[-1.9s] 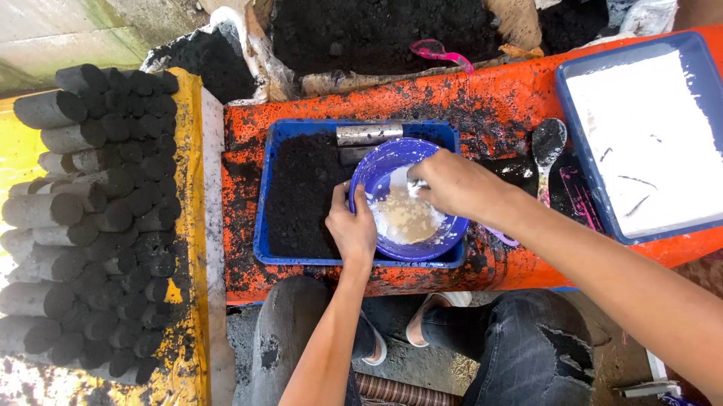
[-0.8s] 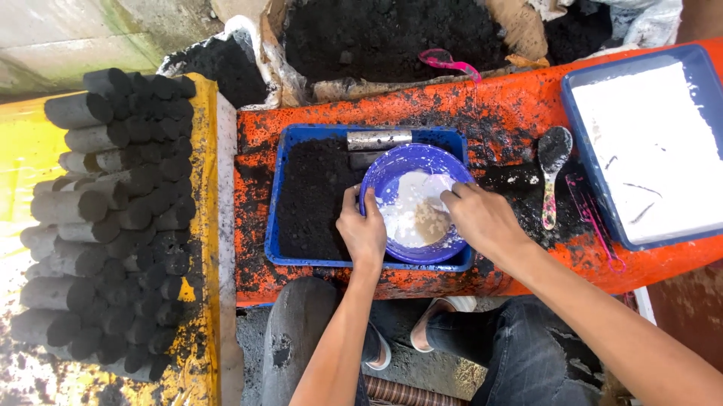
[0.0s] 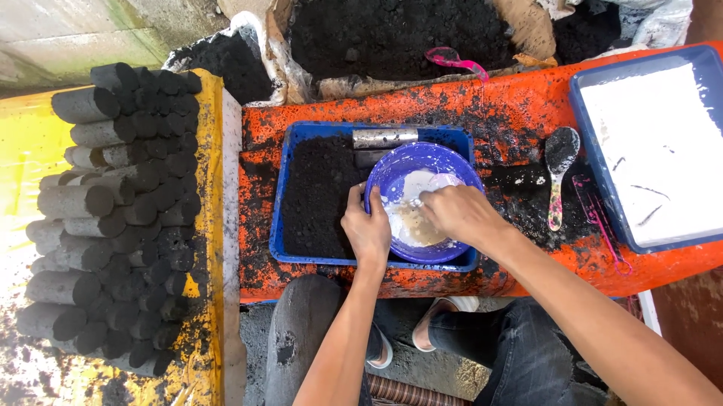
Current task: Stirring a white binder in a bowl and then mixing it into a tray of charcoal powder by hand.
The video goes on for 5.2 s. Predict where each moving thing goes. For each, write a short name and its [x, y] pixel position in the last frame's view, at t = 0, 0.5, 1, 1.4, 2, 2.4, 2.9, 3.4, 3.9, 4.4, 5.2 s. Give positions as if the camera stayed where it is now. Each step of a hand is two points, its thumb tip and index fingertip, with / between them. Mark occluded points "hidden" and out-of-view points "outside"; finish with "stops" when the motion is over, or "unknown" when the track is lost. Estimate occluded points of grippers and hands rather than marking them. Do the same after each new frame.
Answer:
lilac plastic rice paddle: [445, 188] [467, 204] [472, 161] [448, 222] [450, 207] [445, 199] [452, 230] [465, 180] [493, 182] [491, 216] [442, 239]
right hand: [428, 213]/[429, 216] [465, 224]/[469, 197] [463, 173]/[447, 158] [438, 232]/[429, 225] [439, 214]/[436, 201] [433, 213]/[418, 201] [442, 238]/[430, 234] [454, 189]/[436, 182] [473, 196]/[471, 200] [464, 220]/[467, 219] [404, 240]/[412, 235]

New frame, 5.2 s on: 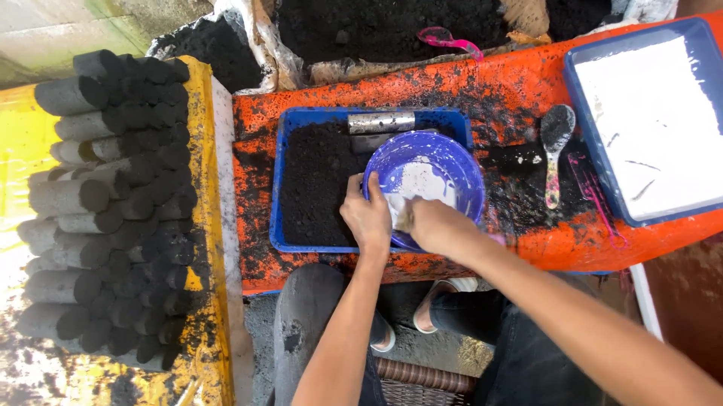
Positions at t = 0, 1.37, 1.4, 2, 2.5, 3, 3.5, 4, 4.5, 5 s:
lilac plastic rice paddle: [443, 222] [466, 213] [466, 213] [474, 210] [514, 225] [506, 191] [467, 174] [445, 210] [462, 162] [495, 194]
right hand: [406, 224]/[413, 219] [463, 220]/[440, 187] [463, 221]/[440, 187] [466, 219]/[445, 186] [503, 236]/[476, 190] [493, 197]/[474, 176] [449, 189]/[452, 182] [423, 215]/[420, 209] [445, 159]/[433, 152] [474, 209]/[475, 212]

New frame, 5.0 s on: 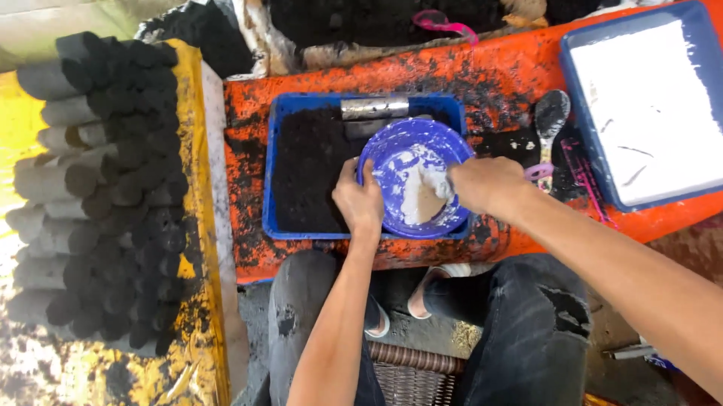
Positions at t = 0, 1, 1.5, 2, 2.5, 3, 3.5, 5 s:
lilac plastic rice paddle: [488, 178] [476, 195] [435, 207] [451, 175] [486, 147] [502, 144] [500, 151] [518, 149]
right hand: [467, 193]/[468, 196] [452, 201]/[452, 199] [425, 216]/[423, 222] [426, 172]/[422, 166] [465, 151]/[443, 138] [477, 147]/[454, 134] [481, 157]/[458, 135] [480, 153]/[482, 121]

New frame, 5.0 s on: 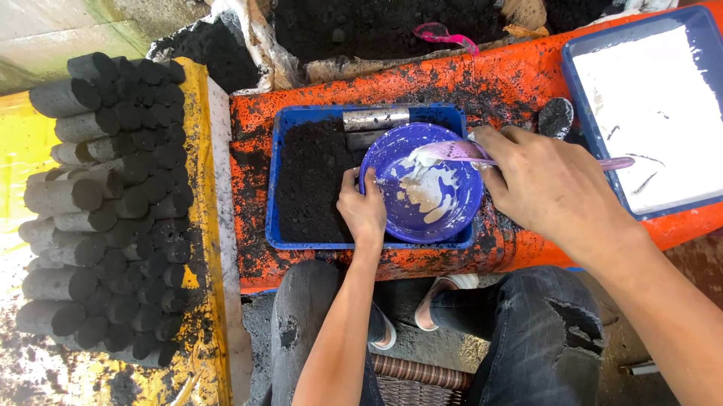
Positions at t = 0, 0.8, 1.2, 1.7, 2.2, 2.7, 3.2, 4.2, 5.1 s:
lilac plastic rice paddle: [519, 159] [536, 152] [538, 151] [546, 148] [556, 140] [487, 173] [459, 165] [443, 174] [472, 174]
right hand: [479, 163]/[481, 131] [498, 159]/[494, 121] [498, 160]/[496, 123] [509, 159]/[504, 118] [510, 148]/[512, 110] [465, 184]/[451, 164] [442, 164]/[430, 157] [421, 177]/[415, 169] [452, 183]/[454, 188]

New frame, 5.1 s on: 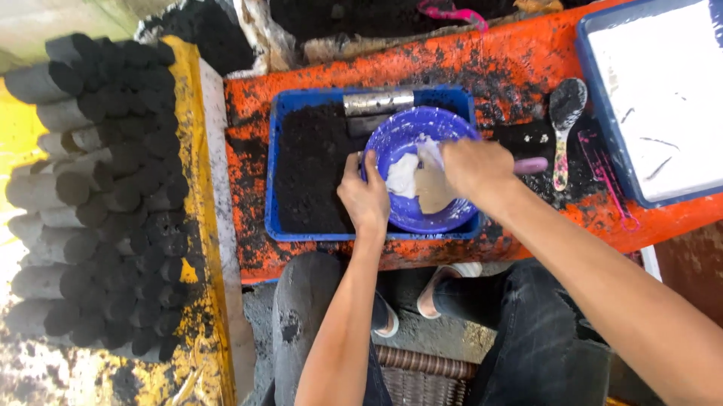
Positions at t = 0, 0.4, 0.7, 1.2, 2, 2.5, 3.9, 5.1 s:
lilac plastic rice paddle: [479, 161] [483, 191] [453, 149] [488, 194] [467, 160] [451, 211] [485, 150] [465, 145]
right hand: [457, 171]/[459, 176] [458, 187]/[456, 187] [431, 150]/[425, 143] [455, 197]/[466, 198] [438, 163]/[448, 150] [428, 215]/[431, 195] [461, 168]/[465, 176] [449, 152]/[440, 152]

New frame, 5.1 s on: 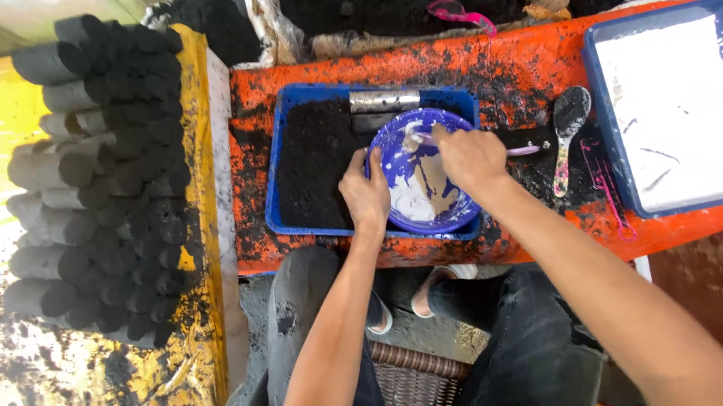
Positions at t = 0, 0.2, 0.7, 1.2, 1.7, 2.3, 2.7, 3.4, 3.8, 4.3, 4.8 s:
round purple plastic bowl: [429, 170] [431, 172] [430, 172] [431, 173] [430, 175] [432, 173] [435, 148] [442, 161] stops
lilac plastic rice paddle: [470, 147] [446, 167] [469, 136] [495, 151] [499, 182] [478, 200] [459, 188] [491, 178] [496, 169] stops
left hand: [376, 150]/[373, 151] [377, 151]/[373, 153] [376, 150]/[372, 153] [375, 149]/[370, 152] [375, 149]/[371, 151] [378, 147]/[373, 149] [380, 135]/[375, 136] [395, 140]/[385, 137] stops
right hand: [453, 153]/[444, 153] [428, 171]/[420, 168] [451, 154]/[455, 161] [479, 170]/[486, 167] [469, 193]/[475, 192] [449, 206]/[457, 210] [451, 189]/[452, 187] [475, 181]/[468, 154] [473, 168]/[466, 146] [468, 163]/[470, 144] [467, 169]/[466, 143]

